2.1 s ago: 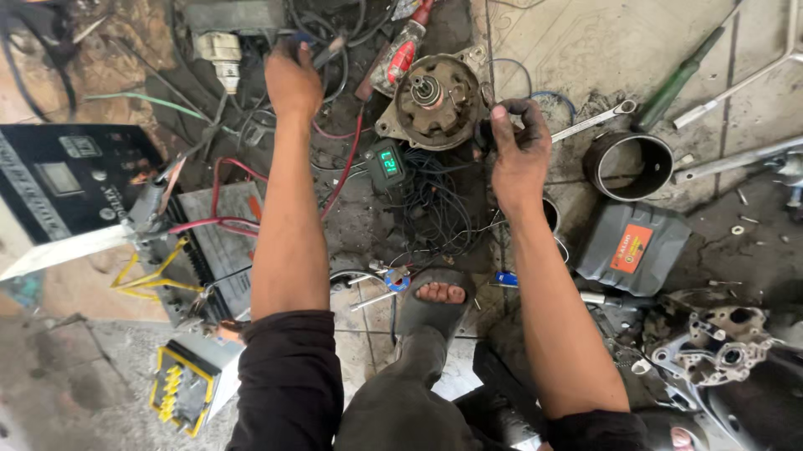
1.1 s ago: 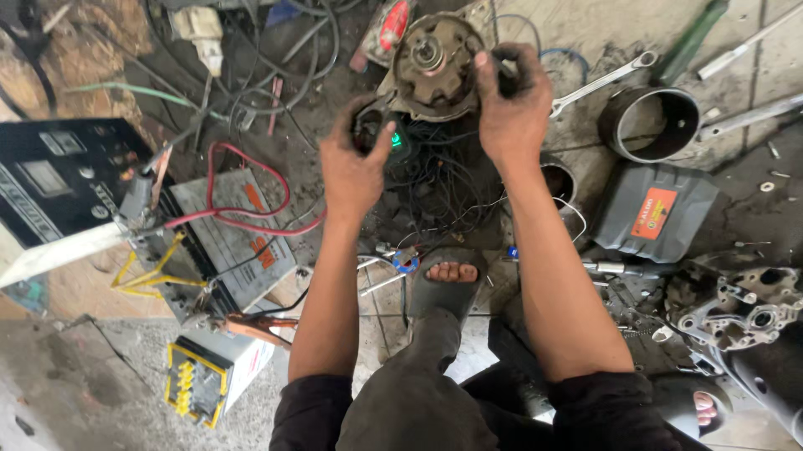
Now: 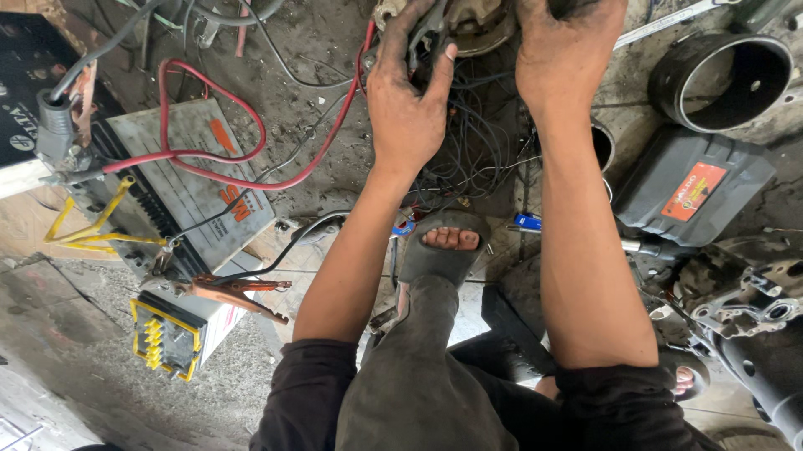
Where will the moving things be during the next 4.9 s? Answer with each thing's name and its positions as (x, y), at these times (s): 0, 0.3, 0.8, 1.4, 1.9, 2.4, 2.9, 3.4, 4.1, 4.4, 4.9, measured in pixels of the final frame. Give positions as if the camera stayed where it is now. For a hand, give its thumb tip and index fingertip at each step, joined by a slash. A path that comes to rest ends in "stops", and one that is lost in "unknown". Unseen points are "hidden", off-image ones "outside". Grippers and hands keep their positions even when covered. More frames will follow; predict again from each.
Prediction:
black test lead with metal tip: hidden hidden (557, 19) (544, 27) (535, 31) (536, 35) stops

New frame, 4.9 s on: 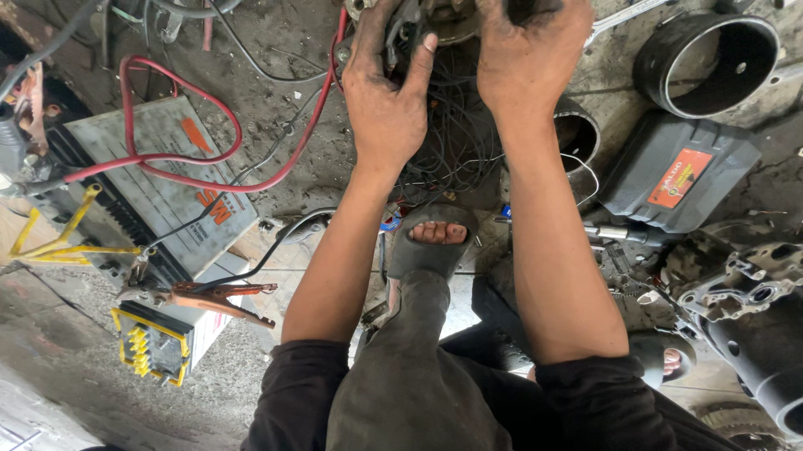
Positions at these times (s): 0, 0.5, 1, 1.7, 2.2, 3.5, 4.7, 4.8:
black jumper cable clamp: (400, 36) (405, 30) (398, 34) (399, 28) (400, 25) (398, 22) (350, 36) (362, 38)
black test lead with metal tip: (521, 10) outside outside outside outside outside (575, 24) (572, 18)
left hand: (430, 40)/outside (430, 40)/outside (425, 39)/outside (425, 32)/outside (425, 30)/outside (424, 28)/outside (381, 33)/outside (388, 31)/outside
right hand: outside outside outside outside outside outside outside/(589, 3) outside

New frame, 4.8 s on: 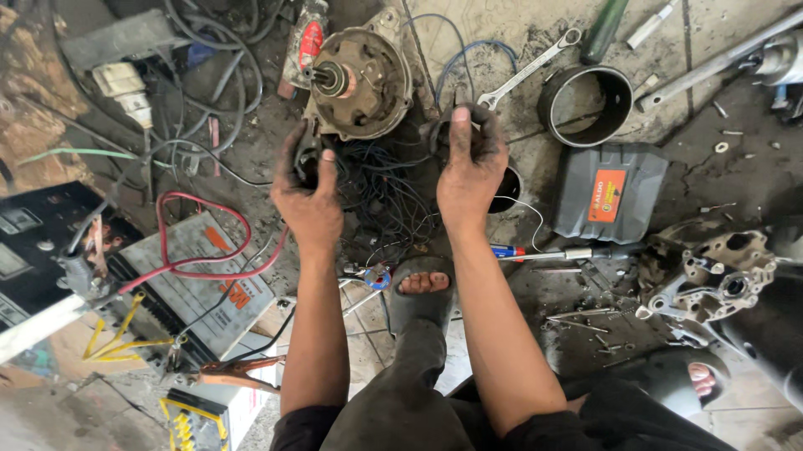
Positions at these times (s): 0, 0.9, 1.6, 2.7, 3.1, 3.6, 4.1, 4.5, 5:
alternator housing with rotor shaft: (356, 83) (356, 83) (380, 83) (376, 123) (376, 131) (352, 113) (356, 91) (350, 88) (333, 74)
black jumper cable clamp: (307, 157) (259, 83) hidden hidden hidden hidden hidden hidden hidden
black test lead with metal tip: (448, 130) (453, 64) hidden hidden hidden hidden hidden hidden hidden
left hand: (325, 151)/(302, 126) (287, 80)/(230, 69) (338, 110)/(320, 107) (322, 131)/(326, 117) (329, 140)/(337, 154) (303, 130)/(303, 119) (292, 104)/(298, 95) (298, 106)/(292, 89) (284, 94)/(257, 68)
right hand: (463, 113)/(458, 115) (427, 82)/(453, 42) (420, 40)/(426, 31) (383, 81)/(422, 32) (378, 103)/(418, 40) (376, 70)/(399, 26) (393, 51)/(423, 40) (378, 43)/(405, 16) (358, 20)/(365, 2)

